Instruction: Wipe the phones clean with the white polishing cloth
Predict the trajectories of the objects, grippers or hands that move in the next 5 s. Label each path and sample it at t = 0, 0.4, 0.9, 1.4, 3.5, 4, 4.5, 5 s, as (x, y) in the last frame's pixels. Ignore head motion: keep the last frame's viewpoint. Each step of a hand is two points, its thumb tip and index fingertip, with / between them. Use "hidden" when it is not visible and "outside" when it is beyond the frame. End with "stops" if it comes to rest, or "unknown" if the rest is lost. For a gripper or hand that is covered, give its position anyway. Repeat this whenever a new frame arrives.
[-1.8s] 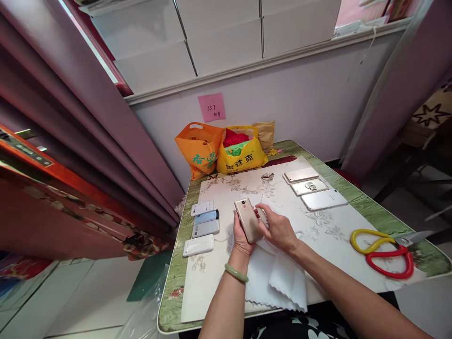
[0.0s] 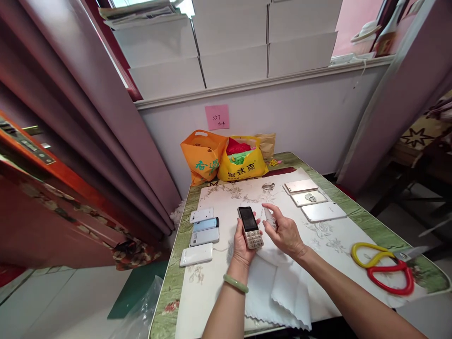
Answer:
white polishing cloth: (278, 285) (278, 285) (278, 285) (278, 285) (287, 269) (276, 269) stops
small clear spray bottle: (270, 218) (265, 234) (267, 217) (257, 185) (255, 189) stops
right hand: (266, 221)/(264, 206) (263, 239)/(258, 225) (267, 225)/(265, 206) (255, 188)/(256, 186) (280, 203)/(277, 209) (260, 241)/(250, 238) (247, 229)/(247, 208) (252, 253)/(240, 226)

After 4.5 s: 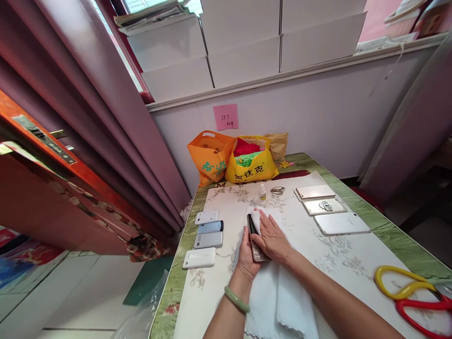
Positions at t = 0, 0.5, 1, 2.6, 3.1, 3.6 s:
gold keypad phone: (255, 238) (257, 239) (258, 240) (256, 236) (259, 241) (261, 247)
right hand: (252, 237)/(252, 214) (254, 265)/(243, 234) (257, 226)/(253, 209) (287, 219)/(284, 224) (257, 238)/(253, 237) (258, 214)/(250, 212)

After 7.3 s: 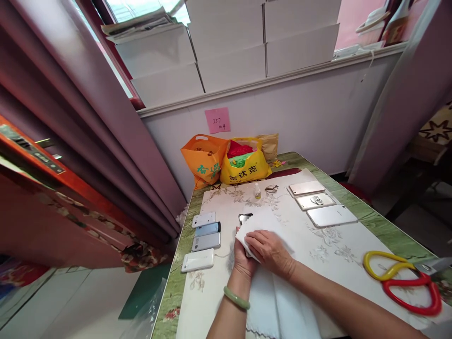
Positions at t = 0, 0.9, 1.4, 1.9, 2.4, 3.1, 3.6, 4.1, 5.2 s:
gold keypad phone: (247, 228) (246, 224) (252, 243) (254, 243) (256, 244) (250, 232) (252, 234) (253, 234) hidden
white polishing cloth: (277, 288) (276, 284) (277, 286) (276, 286) (276, 283) (280, 272) (289, 286) (290, 285) (274, 286)
left hand: (240, 227)/(249, 228) (240, 231)/(245, 222) (245, 226)/(254, 220) (246, 226)/(254, 221) (248, 225)/(258, 218) (241, 224)/(249, 218) (242, 225)/(249, 218) (243, 225)/(250, 218) (247, 232)/(255, 226)
right hand: (250, 244)/(245, 242) (241, 252)/(233, 232) (248, 225)/(247, 208) (240, 243)/(234, 223) (247, 220)/(246, 203) (283, 257)/(287, 251) (311, 252)/(292, 237) (286, 241)/(289, 235) (243, 243)/(238, 224)

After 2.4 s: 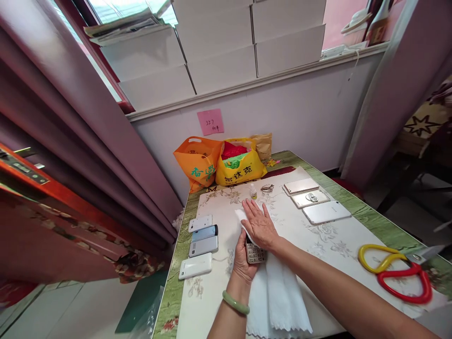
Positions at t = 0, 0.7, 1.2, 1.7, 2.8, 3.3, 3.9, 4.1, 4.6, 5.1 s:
gold keypad phone: (254, 246) (248, 234) (250, 236) (251, 236) hidden (256, 244) (258, 224) (255, 217) (252, 212) (254, 230)
white polishing cloth: (275, 284) (280, 273) (289, 287) (290, 286) (274, 288) (277, 278) (274, 266) (274, 277) (280, 282) (273, 280)
left hand: (246, 227)/(255, 220) (239, 227)/(246, 220) (239, 227)/(246, 220) (240, 227)/(247, 220) (245, 234)/(253, 228) (259, 232)/(260, 226) (260, 219)/(259, 231) (251, 210)/(252, 223) (240, 209)/(245, 211) (255, 224)/(245, 238)
right hand: (244, 222)/(243, 205) (281, 257)/(285, 252) (308, 251)/(289, 237) (284, 241)/(286, 235) (241, 246)/(235, 227) (258, 208)/(257, 214) (264, 209)/(257, 217) (262, 215)/(255, 223) (268, 211)/(260, 218) (264, 214)/(262, 224)

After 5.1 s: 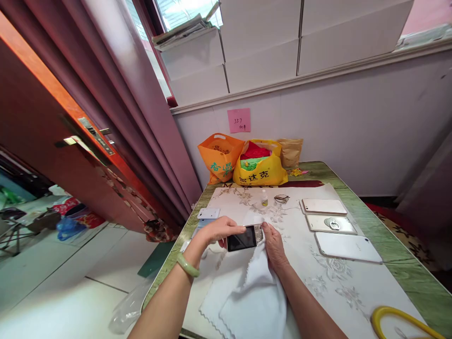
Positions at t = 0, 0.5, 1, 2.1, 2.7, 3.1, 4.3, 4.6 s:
gold keypad phone: (245, 237) (252, 246) (263, 217) (259, 216) (250, 221) (241, 240) (252, 220) (236, 219)
white polishing cloth: (251, 292) (258, 300) (259, 291) (258, 290) (256, 300) (249, 303) (256, 288) (252, 288)
left hand: (247, 232)/(236, 242) (260, 236)/(249, 244) (262, 217)/(262, 225) (259, 218)/(257, 228) (251, 223)/(250, 224) (252, 237)/(244, 238) (249, 212)/(247, 225) (228, 211)/(236, 213)
right hand: (263, 225)/(259, 233) (269, 222)/(262, 229) (269, 221)/(259, 224) (265, 224)/(257, 229) (269, 225)/(262, 229) (260, 231)/(259, 238) (260, 228)/(255, 236) (263, 227)/(257, 234)

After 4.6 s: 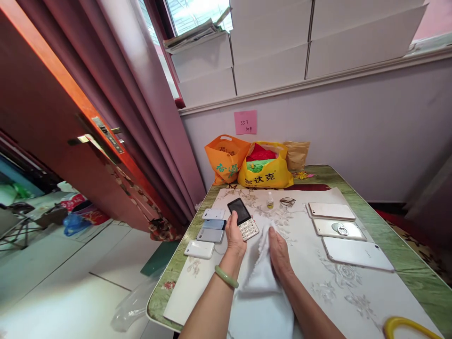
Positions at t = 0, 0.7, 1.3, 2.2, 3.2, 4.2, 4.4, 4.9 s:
gold keypad phone: (243, 219) (252, 240) (251, 245) (249, 252) hidden (254, 251) (255, 235) (256, 233)
white polishing cloth: (260, 290) (268, 287) (258, 297) (258, 299) (258, 311) (264, 300) (261, 307) (259, 309)
left hand: (235, 211)/(243, 214) (244, 231)/(256, 231) (246, 236)/(252, 234) (249, 237)/(256, 235) unknown
right hand: (271, 229)/(265, 236) (287, 224)/(281, 216) (237, 257)/(240, 231) (238, 275)/(242, 238) (245, 263)/(243, 243) (257, 237)/(261, 218) (252, 259)/(251, 236) (248, 270)/(243, 247)

